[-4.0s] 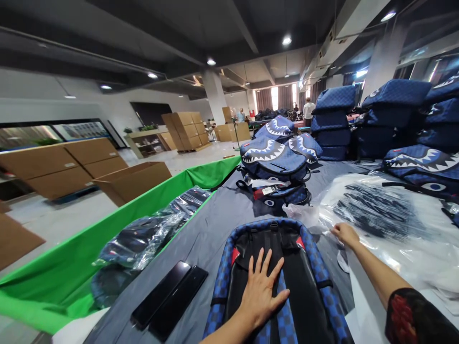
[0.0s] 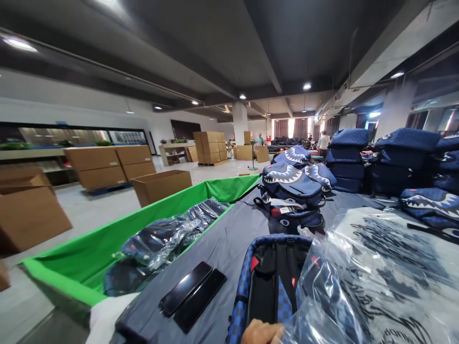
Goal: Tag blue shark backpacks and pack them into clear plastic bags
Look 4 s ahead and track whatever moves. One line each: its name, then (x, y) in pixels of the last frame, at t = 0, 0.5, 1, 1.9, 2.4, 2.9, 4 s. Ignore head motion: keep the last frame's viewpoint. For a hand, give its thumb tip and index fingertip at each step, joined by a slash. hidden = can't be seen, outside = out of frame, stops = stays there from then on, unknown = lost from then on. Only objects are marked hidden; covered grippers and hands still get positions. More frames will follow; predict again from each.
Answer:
blue checkered shark backpack: (276, 291) (276, 291) (276, 291) (278, 335) (276, 336) hidden (268, 274)
clear plastic bag: hidden hidden (297, 201) (279, 310) (276, 328) hidden (270, 302)

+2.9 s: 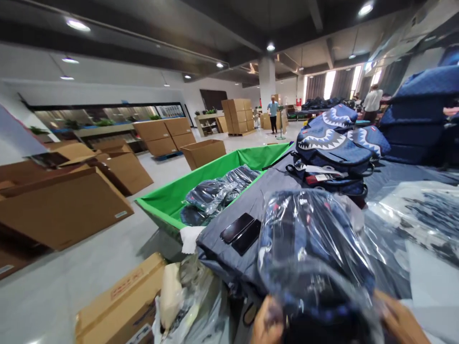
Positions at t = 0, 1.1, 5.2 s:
clear plastic bag: hidden (309, 248) (311, 257)

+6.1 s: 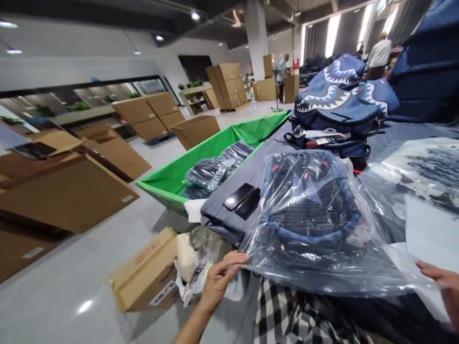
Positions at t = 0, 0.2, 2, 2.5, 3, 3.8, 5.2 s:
clear plastic bag: (316, 220) (316, 213) hidden hidden (305, 209) (308, 208) hidden
left hand: (238, 263)/(244, 262) (237, 242)/(244, 246) unknown

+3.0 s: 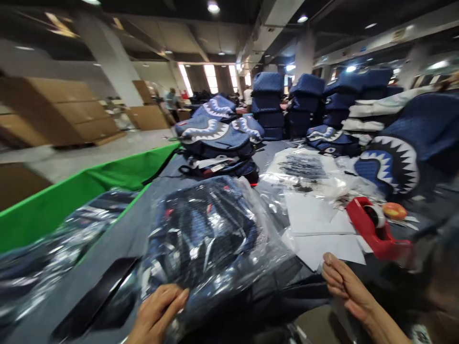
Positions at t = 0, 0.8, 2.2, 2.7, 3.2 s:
clear plastic bag: (212, 244) (221, 237) hidden hidden (206, 244)
right hand: (332, 254)/(337, 268) (237, 248)/(243, 237) unknown

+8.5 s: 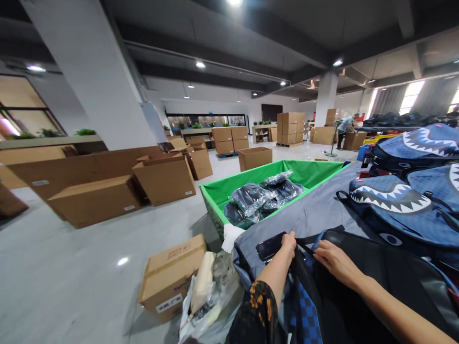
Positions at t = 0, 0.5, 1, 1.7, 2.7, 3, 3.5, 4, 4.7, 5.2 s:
blue checkered shark backpack: (359, 296) (369, 318) (383, 334) (388, 327) (377, 334) (372, 313) outside outside (364, 321) outside
left hand: (295, 229)/(297, 238) (319, 217)/(314, 216) (366, 254)/(364, 241) (450, 318)/(454, 321) unknown
right hand: (312, 253)/(320, 267) (325, 242)/(324, 241) unknown

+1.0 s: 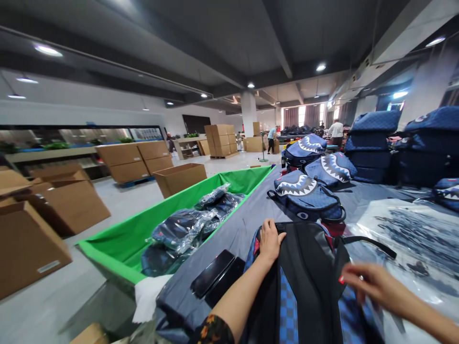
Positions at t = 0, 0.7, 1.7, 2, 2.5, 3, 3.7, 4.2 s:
blue checkered shark backpack: (305, 287) (303, 280) (303, 289) (299, 276) (310, 310) (306, 301) (296, 286) (307, 306)
left hand: (285, 234)/(282, 225) (329, 250)/(330, 251) unknown

